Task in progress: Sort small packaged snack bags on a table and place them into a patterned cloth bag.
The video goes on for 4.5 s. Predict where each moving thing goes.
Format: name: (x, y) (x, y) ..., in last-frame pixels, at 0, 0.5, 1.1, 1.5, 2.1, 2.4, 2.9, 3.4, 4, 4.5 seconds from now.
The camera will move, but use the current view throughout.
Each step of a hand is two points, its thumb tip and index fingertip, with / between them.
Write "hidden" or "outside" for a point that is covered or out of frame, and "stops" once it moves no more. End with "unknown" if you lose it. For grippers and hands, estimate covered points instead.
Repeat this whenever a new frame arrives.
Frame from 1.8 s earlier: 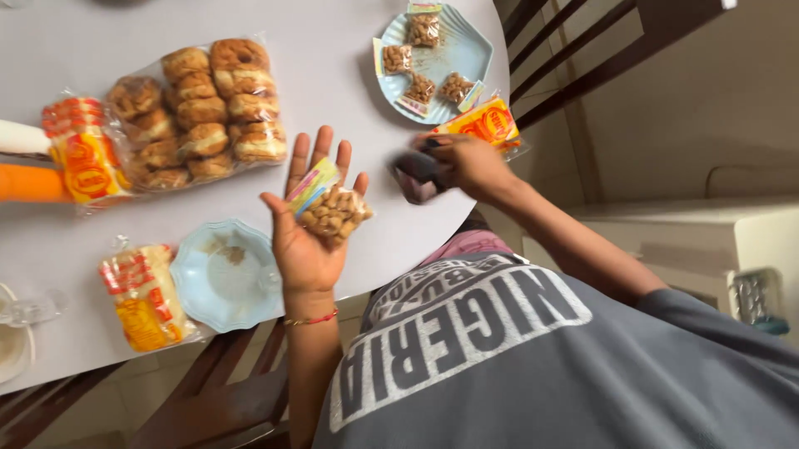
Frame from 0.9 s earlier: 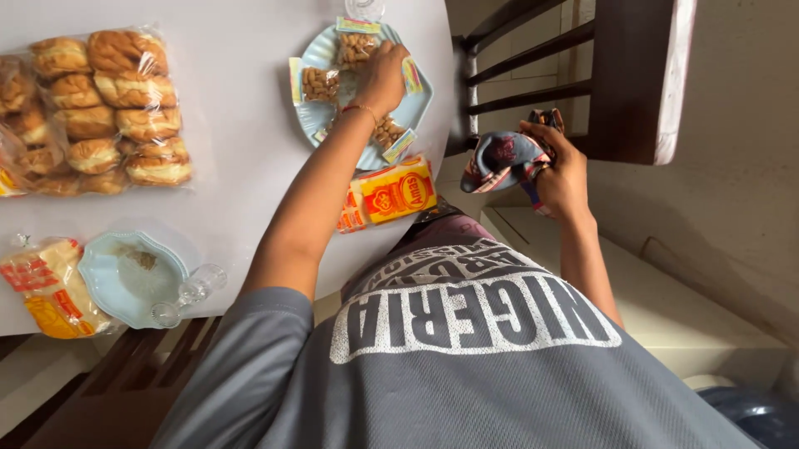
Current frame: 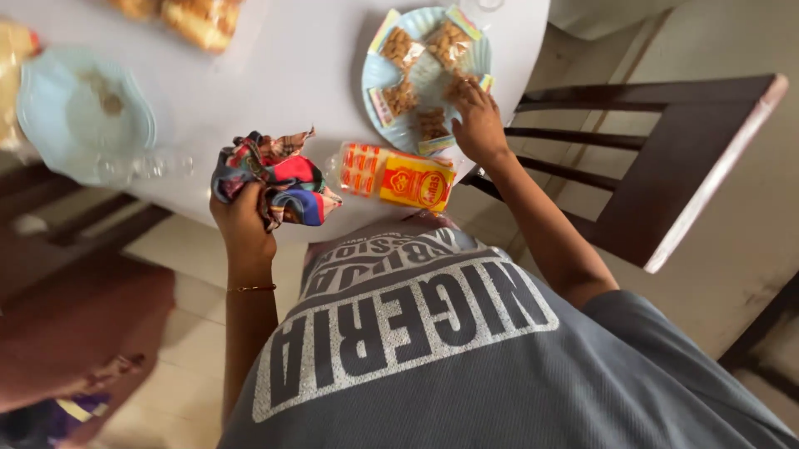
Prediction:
patterned cloth bag: (272, 178) (239, 230) (61, 360) outside outside outside outside outside outside outside
left hand: (260, 178)/(246, 154) (227, 229)/(213, 209) (40, 393)/outside outside outside outside outside outside outside outside
right hand: (455, 122)/(449, 95) (368, 176)/(356, 136) (75, 348)/(68, 312) outside outside outside outside outside outside outside

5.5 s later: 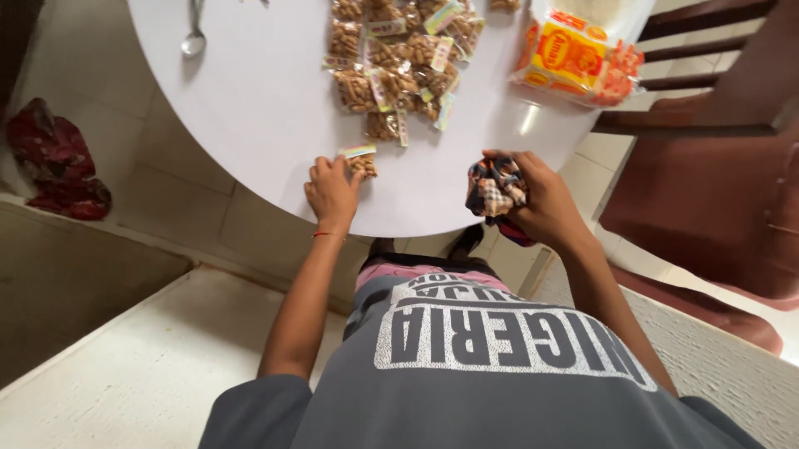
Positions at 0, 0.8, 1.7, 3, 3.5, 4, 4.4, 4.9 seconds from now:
patterned cloth bag: (497, 191) outside outside outside outside outside outside outside
small clear snack bag: (360, 162) (691, 259) outside outside outside outside outside outside
left hand: (361, 177)/(341, 155) (781, 299)/(775, 273) outside outside outside outside outside outside
right hand: (497, 200)/(489, 154) outside outside outside outside outside outside outside

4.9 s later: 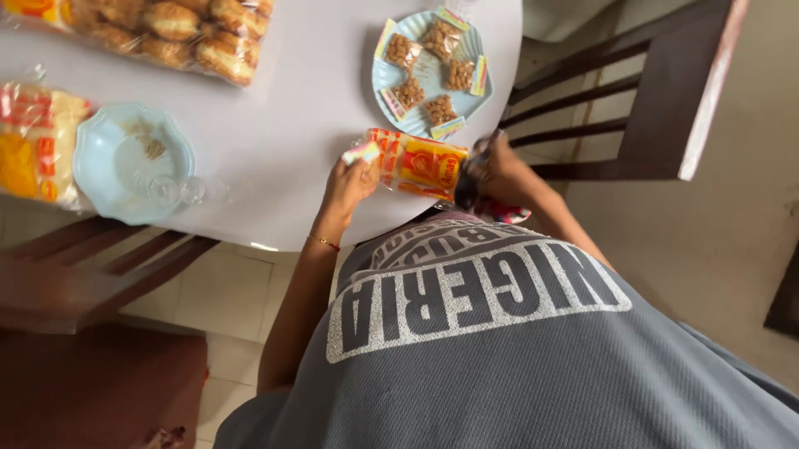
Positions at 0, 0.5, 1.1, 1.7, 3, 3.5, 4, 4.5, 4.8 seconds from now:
patterned cloth bag: (481, 181) (402, 100) (404, 153) (417, 93) (391, 130) (387, 113) (421, 108) (411, 114) (422, 85)
small clear snack bag: (362, 162) (357, 111) (320, 101) (344, 111) (363, 127) (349, 133) (338, 133) (341, 148) (350, 129)
left hand: (364, 159)/(370, 153) (327, 116)/(360, 75) (278, 101)/(289, 47) (294, 100)/(337, 65) (327, 104)/(364, 52) (301, 115)/(340, 53) (291, 114)/(336, 66) (298, 122)/(348, 86) (312, 114)/(343, 51)
right hand: (480, 180)/(484, 146) (412, 115)/(396, 103) (414, 185)/(389, 178) (414, 137)/(392, 133) (408, 137)/(394, 112) (395, 137)/(385, 112) (426, 122)/(432, 69) (398, 138)/(388, 114) (418, 101)/(412, 61)

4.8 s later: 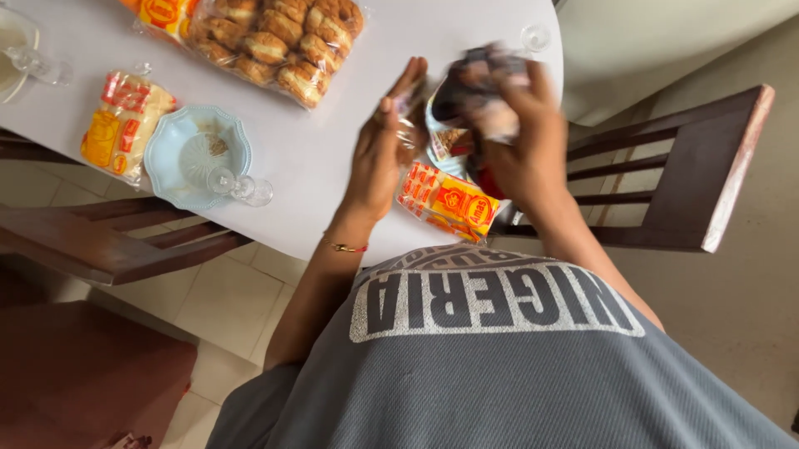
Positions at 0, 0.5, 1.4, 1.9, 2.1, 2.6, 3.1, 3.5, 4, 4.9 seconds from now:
patterned cloth bag: (478, 97) (462, 135) (523, 121) (489, 219) (538, 139) (531, 166) (477, 205) (443, 213) (576, 174) (596, 103)
small clear snack bag: (411, 122) (429, 124) (442, 125) (451, 125) (490, 126) (470, 150) (396, 189) (387, 198) (463, 133) (488, 110)
left hand: (386, 100)/(418, 62) (388, 92)/(434, 50) (404, 88)/(460, 54) (419, 89)/(457, 52) (468, 94)/(505, 61) (450, 133)/(465, 93) (359, 176)/(377, 130) (353, 173)/(384, 151) (470, 117)/(470, 117) (487, 94)/(492, 93)
right hand: (472, 111)/(473, 75) (449, 134)/(446, 107) (524, 138)/(528, 93) (504, 227)/(487, 208) (522, 161)/(532, 120) (533, 198)/(544, 152) (473, 224)/(465, 200) (454, 256)/(439, 244) (583, 184)/(579, 159) (594, 117)/(590, 91)

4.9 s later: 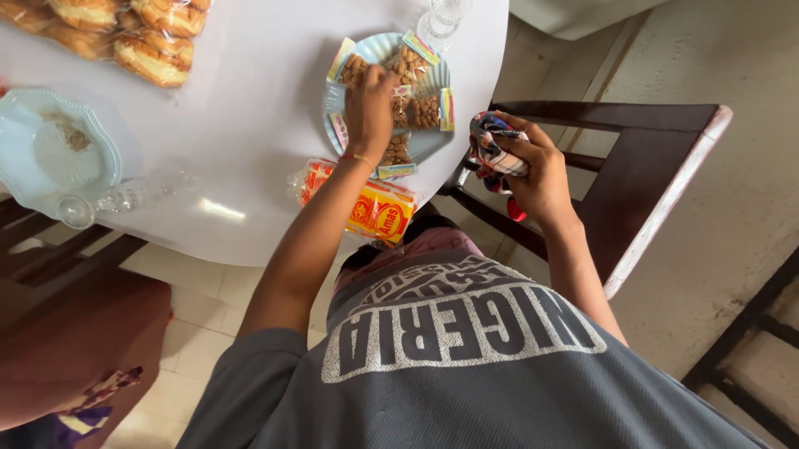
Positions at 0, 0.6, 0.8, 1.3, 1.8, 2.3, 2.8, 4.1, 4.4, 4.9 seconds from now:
patterned cloth bag: (497, 152) (305, 278) (161, 372) outside outside outside outside outside outside outside
small clear snack bag: (398, 102) (373, 123) (373, 123) hidden hidden hidden hidden hidden hidden hidden
left hand: (390, 91)/(397, 86) (262, 294)/(262, 277) (141, 398)/(133, 387) outside outside outside outside unknown
right hand: (493, 167)/(489, 137) (312, 284)/(290, 267) (171, 376)/(142, 368) outside outside outside outside outside outside outside

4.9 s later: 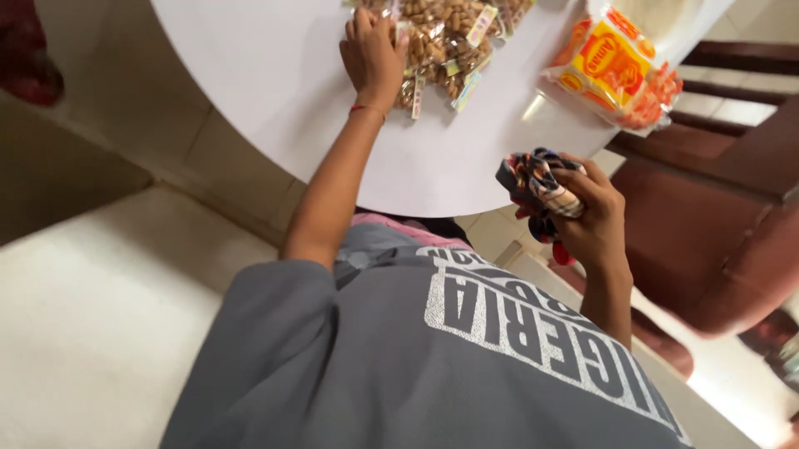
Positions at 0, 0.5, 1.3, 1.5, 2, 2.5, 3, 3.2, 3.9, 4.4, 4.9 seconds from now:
patterned cloth bag: (542, 190) (585, 231) outside outside outside outside outside outside outside outside outside
small clear snack bag: (375, 17) (472, 124) (697, 345) (724, 344) outside outside outside outside outside outside outside
left hand: (405, 41)/(391, 32) (468, 112)/(516, 110) (741, 423)/(784, 382) (779, 421)/outside outside outside outside outside outside outside outside
right hand: (544, 193)/(549, 171) (586, 237)/(604, 221) outside outside outside outside outside outside outside outside outside

